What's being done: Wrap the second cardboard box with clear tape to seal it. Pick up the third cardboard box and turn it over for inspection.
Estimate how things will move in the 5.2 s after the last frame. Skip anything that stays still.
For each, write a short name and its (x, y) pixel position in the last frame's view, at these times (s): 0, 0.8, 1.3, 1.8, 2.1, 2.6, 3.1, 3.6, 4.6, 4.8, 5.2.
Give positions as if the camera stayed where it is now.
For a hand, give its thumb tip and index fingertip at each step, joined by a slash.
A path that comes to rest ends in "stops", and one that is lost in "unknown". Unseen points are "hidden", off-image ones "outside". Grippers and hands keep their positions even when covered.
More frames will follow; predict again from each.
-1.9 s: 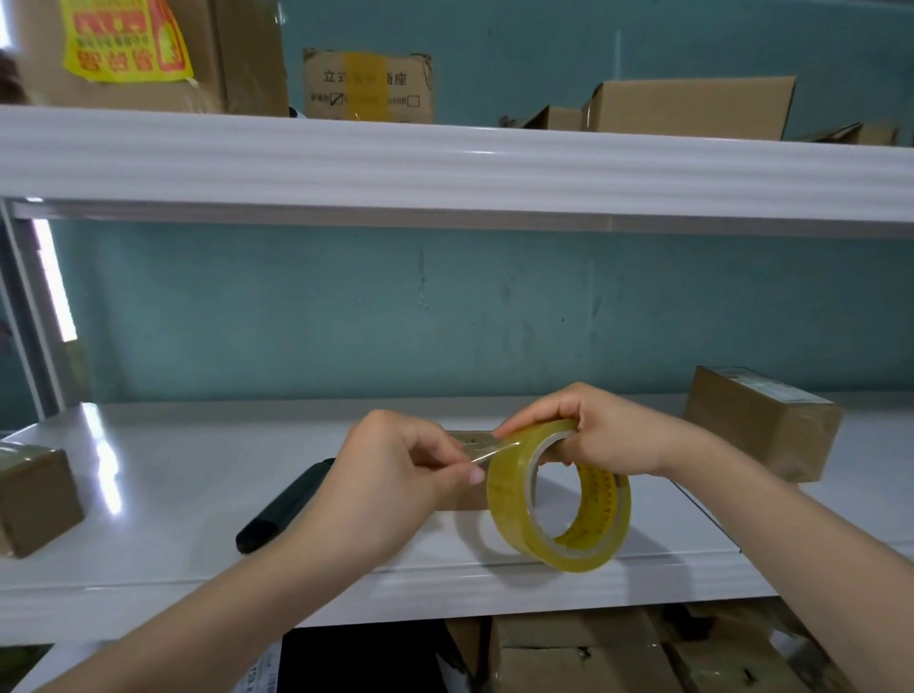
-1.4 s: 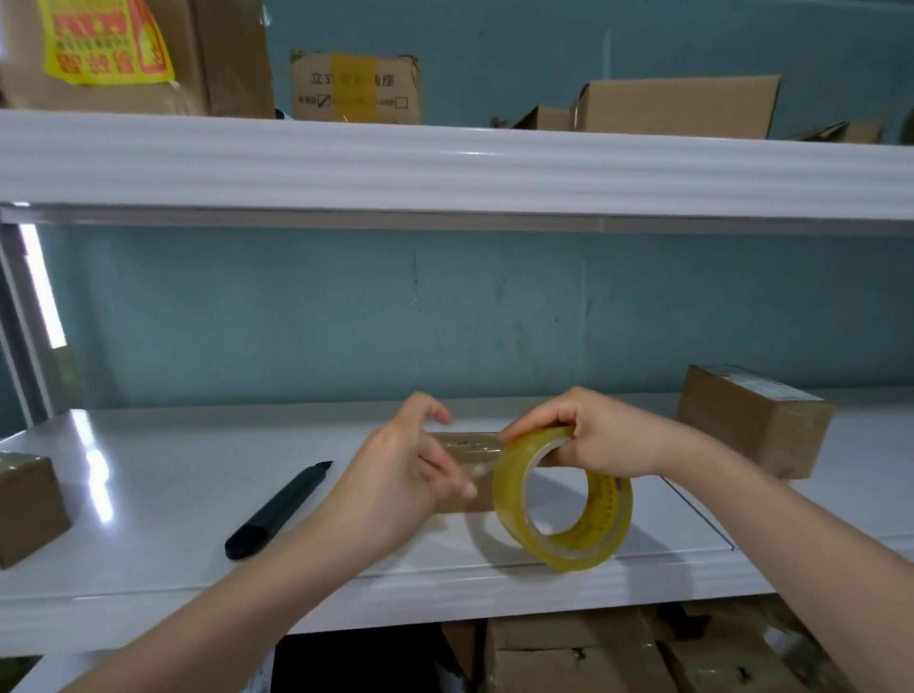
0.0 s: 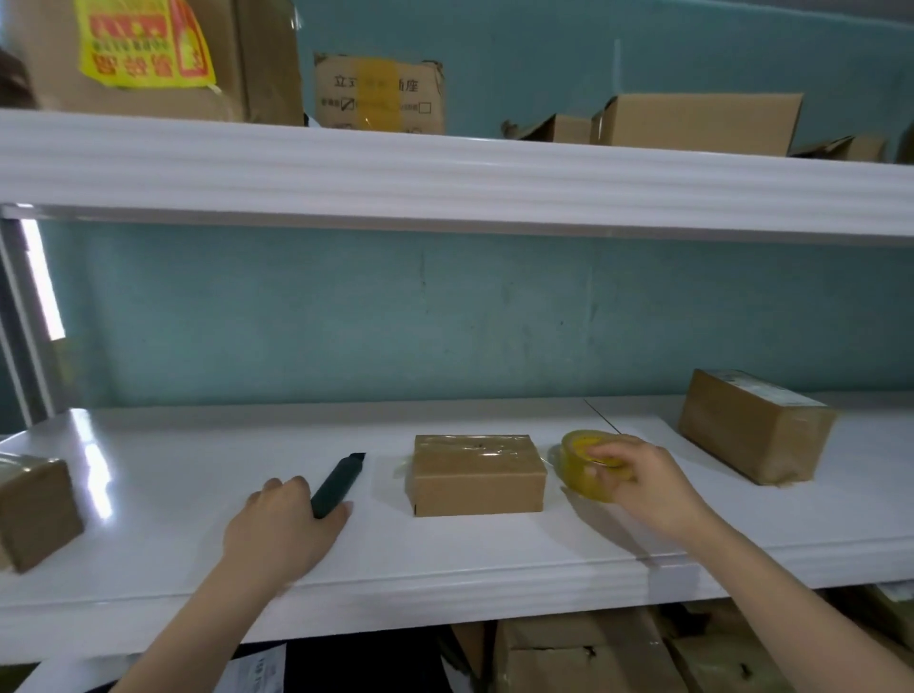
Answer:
yellowish clear tape roll: (593, 463) (607, 464) stops
dark green utility knife: (326, 494) (359, 475) stops
cardboard box with white shipping label: (756, 424) (756, 424) (756, 424) (756, 424) (756, 424) (770, 427) (781, 406) (784, 390) (840, 462) (826, 473) (834, 473)
left hand: (347, 495)/(305, 510) (395, 376)/(411, 371) (543, 368)/(563, 366) (614, 369)/(637, 367) (684, 379)/(700, 377) (767, 386)/(765, 407) (805, 418)/(754, 389) (758, 395)/(748, 374) (784, 404)/(738, 424) (745, 427)/(743, 447) (644, 502)/(622, 489)
right hand: (592, 471)/(582, 459) (775, 399)/(773, 398) (903, 381)/(905, 380) outside outside (810, 384)/(789, 401) (832, 411)/(796, 405) (829, 394)/(809, 393) (835, 402)/(813, 411) (791, 416)/(781, 434) (814, 392)/(801, 399)

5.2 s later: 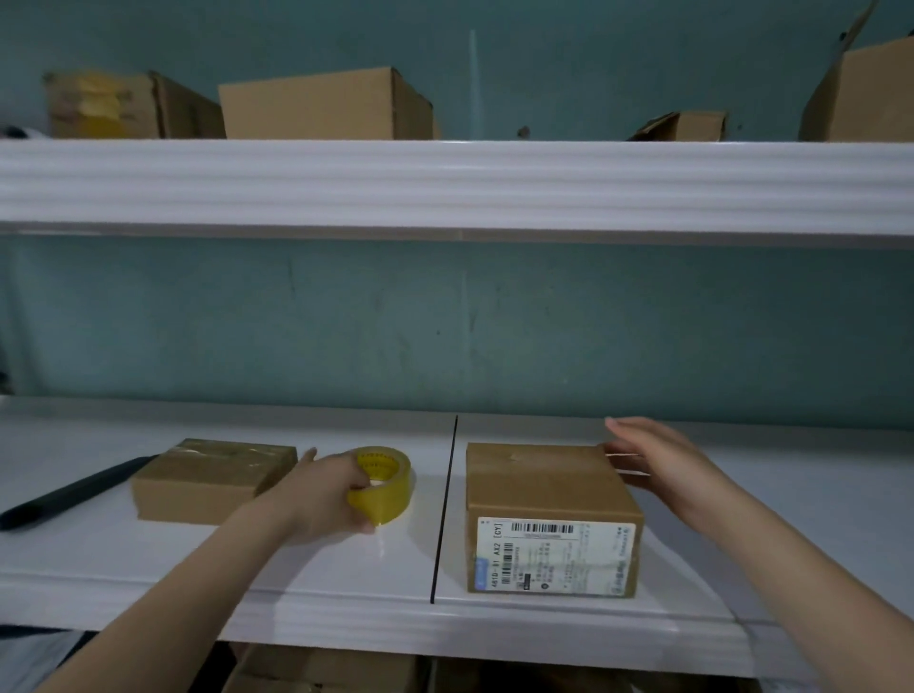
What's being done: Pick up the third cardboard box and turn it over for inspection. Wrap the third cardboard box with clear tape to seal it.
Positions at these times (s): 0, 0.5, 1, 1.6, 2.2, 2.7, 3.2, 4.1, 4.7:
yellowish clear tape roll: (377, 483) (518, 371) (576, 407) (624, 368) (718, 328) (719, 376) (737, 399) (688, 468) (677, 471)
left hand: (376, 532)/(364, 515) (519, 453)/(500, 434) (482, 384)/(485, 310) (488, 387)/(493, 395) (499, 405)/(490, 410) (492, 390)/(494, 393) (475, 419)/(476, 421) (460, 483)/(453, 480) (588, 471)/(575, 375)
right hand: (600, 421)/(596, 429) (547, 360)/(552, 361) (606, 383)/(596, 392) (659, 343)/(653, 346) (768, 301)/(807, 315) (675, 358)/(775, 309) (695, 357)/(773, 318) (621, 467)/(654, 405) (609, 456)/(653, 407)

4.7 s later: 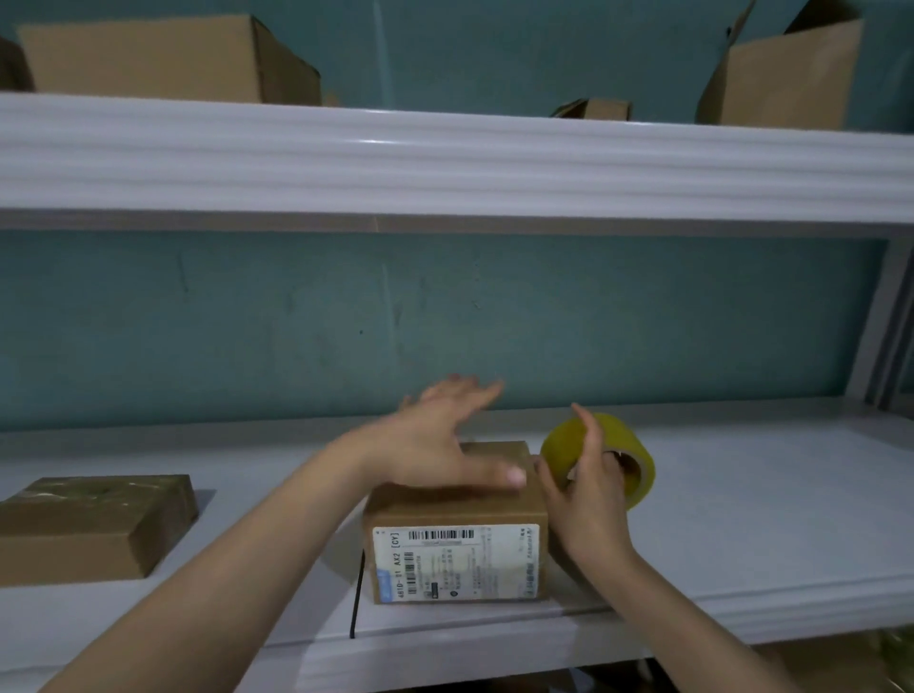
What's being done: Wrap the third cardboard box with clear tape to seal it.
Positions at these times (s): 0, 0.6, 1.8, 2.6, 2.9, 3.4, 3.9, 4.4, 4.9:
yellowish clear tape roll: (598, 462) (748, 406) (658, 427) (650, 417) (658, 424) (647, 451) (641, 469) (663, 425) (674, 419)
cardboard box with white shipping label: (457, 526) (460, 479) (442, 490) (433, 494) (431, 523) (431, 534) (452, 533) stops
left hand: (510, 473)/(495, 372) (493, 498)/(461, 363) (437, 488)/(418, 379) (458, 446)/(444, 367) (399, 528)/(387, 435) (387, 554)/(391, 470) (538, 535)/(505, 413) (528, 537)/(507, 421) (526, 526)/(493, 427)
right hand: (534, 452)/(573, 399) (643, 383)/(728, 320) (586, 424)/(625, 357) (578, 370)/(602, 341) (605, 374)/(680, 332) (580, 439)/(624, 377) (575, 453)/(631, 398) (592, 421)/(635, 360) (607, 397)/(663, 345)

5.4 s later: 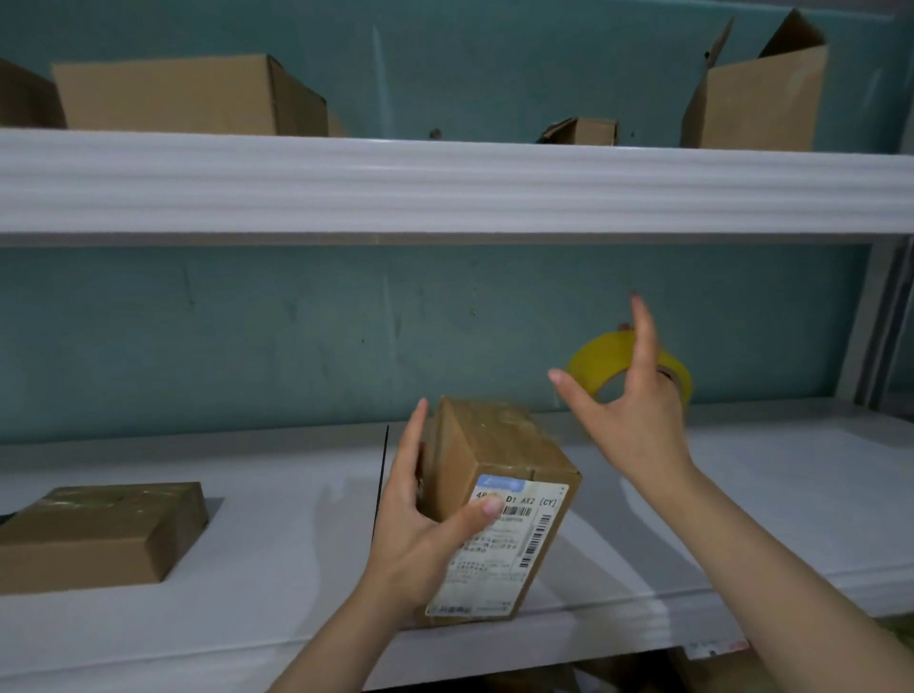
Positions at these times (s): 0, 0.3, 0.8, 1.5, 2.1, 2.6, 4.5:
yellowish clear tape roll: (628, 383) (646, 422) (629, 412) (627, 413) (653, 450) (647, 456) hidden
cardboard box with white shipping label: (493, 512) (466, 518) (462, 530) (481, 503) (432, 547) (441, 545) (441, 545)
left hand: (507, 511)/(437, 400) (472, 511)/(408, 411) (529, 501)/(513, 384) (505, 486)/(475, 429) (400, 578)/(374, 460) (462, 505)/(429, 370) unknown
right hand: (563, 364)/(641, 290) (591, 390)/(609, 345) (573, 402)/(585, 348) (576, 369)/(651, 314) (593, 432)/(621, 384) (586, 449)/(610, 400) unknown

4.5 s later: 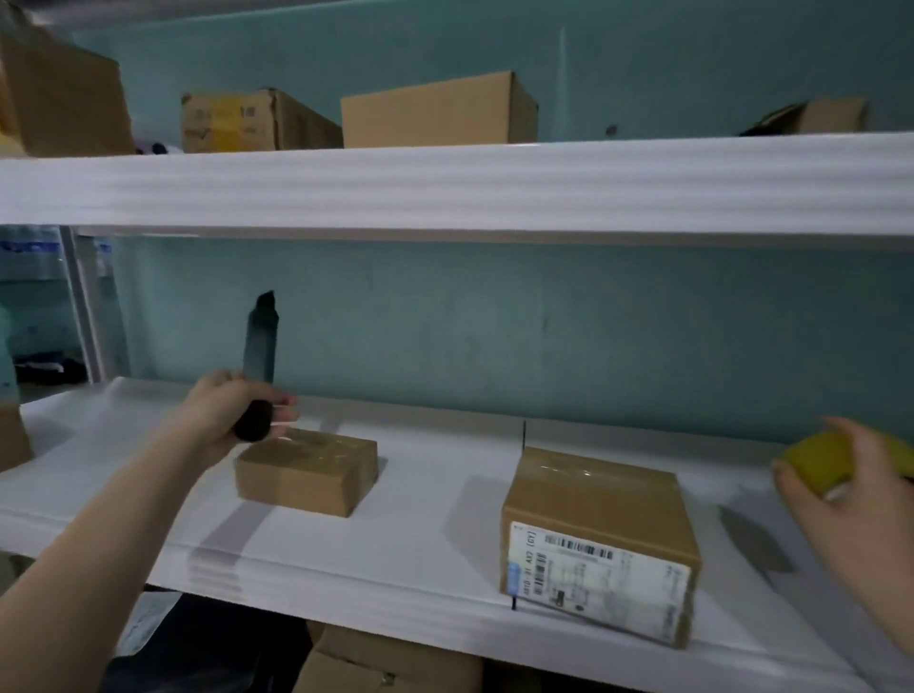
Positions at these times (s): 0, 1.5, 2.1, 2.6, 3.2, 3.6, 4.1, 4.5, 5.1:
yellowish clear tape roll: hidden outside (909, 477) (897, 469) (889, 474) (903, 484) outside outside outside
dark green utility knife: hidden (642, 473) (638, 474) (602, 457) (448, 469) (452, 532) (450, 522) stops

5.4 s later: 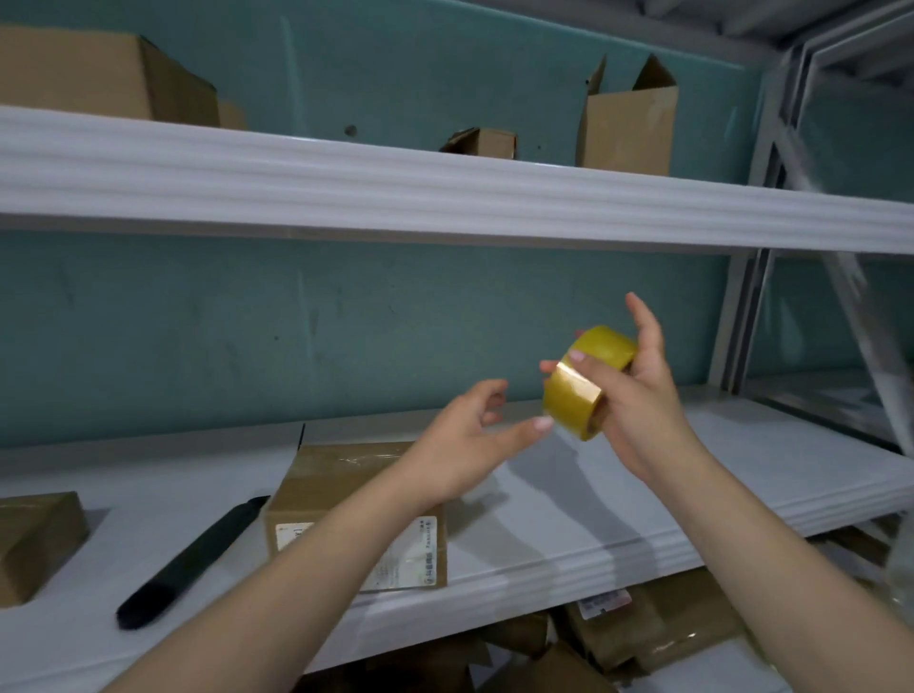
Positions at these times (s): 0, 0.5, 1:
yellowish clear tape roll: (590, 380) (513, 422) (506, 480)
cardboard box with white shipping label: (357, 516) (357, 516) (338, 520)
left hand: (558, 425)/(514, 382) (481, 456)/(487, 418) (342, 529)/(351, 456)
right hand: (570, 356)/(620, 289) (505, 384)/(526, 343) (469, 481)/(482, 424)

